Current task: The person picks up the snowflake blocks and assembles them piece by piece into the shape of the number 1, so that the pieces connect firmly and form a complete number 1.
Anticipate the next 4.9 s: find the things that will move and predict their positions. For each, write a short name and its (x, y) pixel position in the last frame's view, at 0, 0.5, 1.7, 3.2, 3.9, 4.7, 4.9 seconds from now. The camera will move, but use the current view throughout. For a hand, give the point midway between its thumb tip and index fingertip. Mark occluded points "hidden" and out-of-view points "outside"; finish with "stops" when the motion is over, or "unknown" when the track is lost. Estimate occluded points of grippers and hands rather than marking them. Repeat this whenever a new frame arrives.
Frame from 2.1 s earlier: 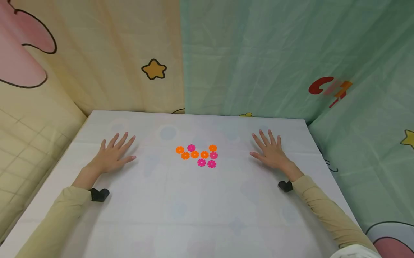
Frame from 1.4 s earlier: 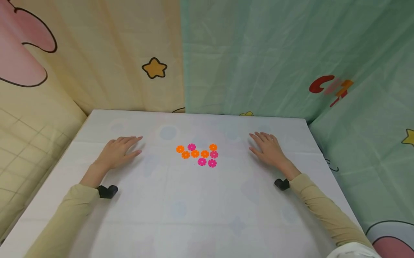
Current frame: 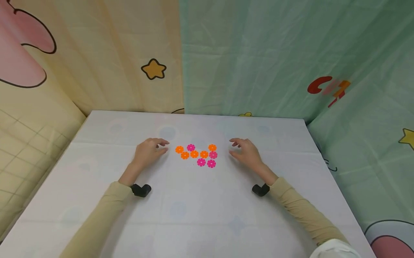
left hand: (165, 147) (173, 146) (176, 148) stops
right hand: (229, 147) (222, 151) (211, 162) (208, 164) (211, 165) (211, 162) (211, 161)

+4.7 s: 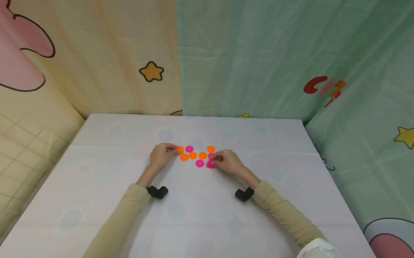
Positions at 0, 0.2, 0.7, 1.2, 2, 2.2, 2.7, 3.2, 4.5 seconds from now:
orange snowflake block: (180, 150) (182, 149) (190, 146) (191, 145) (195, 146) (196, 146) (198, 147) stops
pink snowflake block: (210, 164) (210, 162) (209, 152) (207, 146) (205, 143) stops
left hand: (176, 150) (178, 150) (185, 146) (187, 144) (191, 143) (192, 144) (195, 144) stops
right hand: (210, 163) (210, 162) (210, 152) (209, 146) (206, 142) stops

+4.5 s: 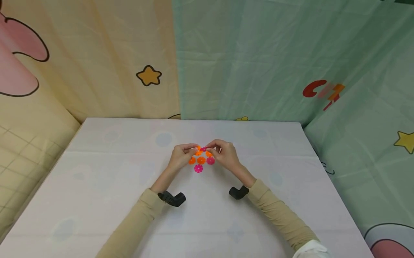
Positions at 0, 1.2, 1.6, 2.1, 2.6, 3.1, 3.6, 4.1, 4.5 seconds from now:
orange snowflake block: (199, 150) (191, 152) (189, 153) (184, 153) (183, 154) hidden hidden hidden hidden
pink snowflake block: (203, 149) (197, 150) (194, 150) (189, 150) (188, 152) (188, 153) (189, 153) stops
left hand: (196, 148) (195, 152) (191, 153) (187, 153) (185, 156) (186, 157) (187, 156) (189, 155) (190, 157)
right hand: (205, 149) (200, 148) (202, 149) (208, 152) (210, 158) (209, 159) (208, 160) (210, 159) (213, 157)

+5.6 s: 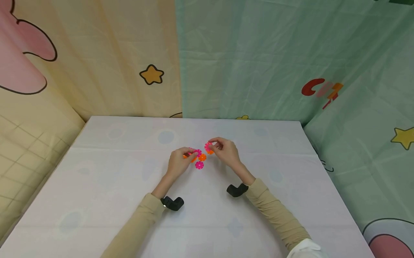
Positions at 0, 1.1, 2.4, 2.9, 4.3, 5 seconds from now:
pink snowflake block: (208, 147) (206, 148) (206, 150) (206, 151) (204, 150) (197, 149)

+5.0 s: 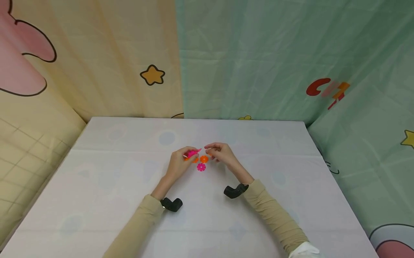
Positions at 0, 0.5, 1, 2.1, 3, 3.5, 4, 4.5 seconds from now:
pink snowflake block: (193, 152) (185, 151) (181, 150) (185, 152) (186, 154) hidden hidden hidden
pink snowflake block: (199, 150) (191, 149) (186, 148) (190, 150) (192, 152) (194, 153) (196, 153) (198, 153)
pink snowflake block: (201, 167) (201, 167) (201, 167) (202, 167) (205, 159) (208, 151) (205, 149) (204, 150)
left hand: (196, 153) (188, 151) (183, 150) (187, 152) (191, 156) (193, 157) (194, 157) (196, 157)
right hand: (204, 150) (202, 159) (199, 165) (200, 167) (206, 157) (207, 150) (205, 147) (204, 147)

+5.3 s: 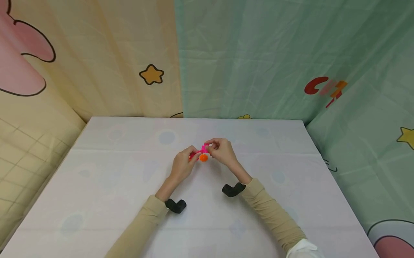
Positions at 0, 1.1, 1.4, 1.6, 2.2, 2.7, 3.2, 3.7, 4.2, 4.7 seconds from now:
pink snowflake block: hidden hidden hidden hidden (191, 155) (183, 153) (174, 150) stops
pink snowflake block: (199, 152) (200, 152) (199, 151) (198, 151) (197, 151) (188, 150) (178, 146) (173, 146) (174, 145) (177, 146)
pink snowflake block: (204, 149) (204, 149) (203, 149) (203, 149) (202, 148) (193, 147) (183, 143) (177, 142) (179, 142) (181, 143)
left hand: (198, 155) (198, 155) (198, 154) (197, 153) (198, 152) (189, 150) (180, 147) (175, 145) (175, 146) (178, 145)
right hand: (204, 147) (204, 149) (203, 148) (203, 146) (202, 145) (198, 145) (193, 149) (186, 154) (183, 160) (184, 161)

